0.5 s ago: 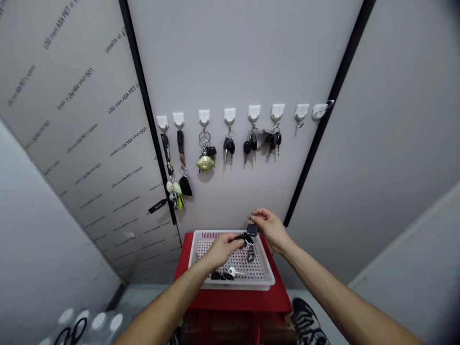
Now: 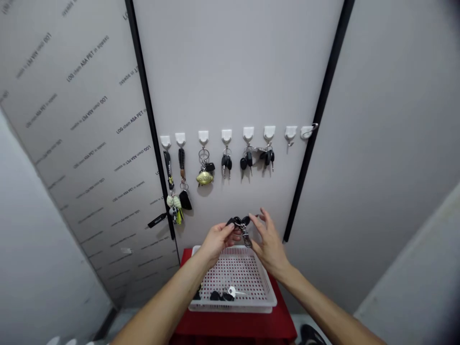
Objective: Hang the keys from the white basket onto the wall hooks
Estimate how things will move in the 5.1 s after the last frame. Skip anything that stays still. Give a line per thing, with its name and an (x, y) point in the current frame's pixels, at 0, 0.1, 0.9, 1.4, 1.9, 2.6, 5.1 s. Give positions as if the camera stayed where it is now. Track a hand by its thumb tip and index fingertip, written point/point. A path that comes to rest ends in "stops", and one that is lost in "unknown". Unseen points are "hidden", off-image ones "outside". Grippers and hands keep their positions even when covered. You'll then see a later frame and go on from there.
black keys with metal clip: (243, 228) (242, 229) (297, 171) (286, 170) stops
black keys with silver key: (225, 295) (225, 295) (225, 295) (225, 295) (225, 295) (227, 262) (287, 160)
left hand: (236, 224)/(239, 229) (238, 224)/(240, 229) (287, 177)/(283, 166) (263, 206)/(265, 197) (228, 250)/(231, 244) (230, 252)/(232, 254) unknown
right hand: (251, 236)/(248, 217) (251, 236)/(244, 219) (300, 149)/(300, 150) (295, 166)/(300, 157) (221, 250)/(215, 241) (233, 259)/(231, 265) (214, 206)/(211, 193)

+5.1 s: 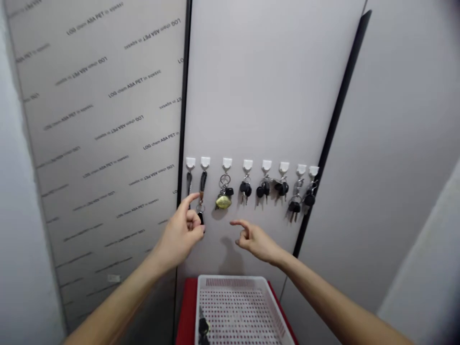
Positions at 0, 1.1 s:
right hand: (241, 235)/(234, 221) (218, 194)/(223, 185)

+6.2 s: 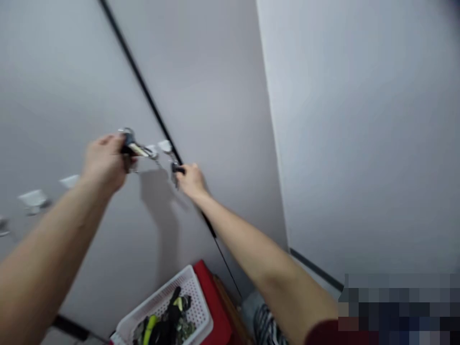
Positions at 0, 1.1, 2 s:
black keys with metal clip: (132, 147) outside hidden
black keys with silver key: (176, 172) (130, 265) hidden
left hand: (124, 130)/(132, 133) outside outside
right hand: (177, 172)/(177, 171) (127, 250)/(133, 252) (165, 317)/(167, 322)

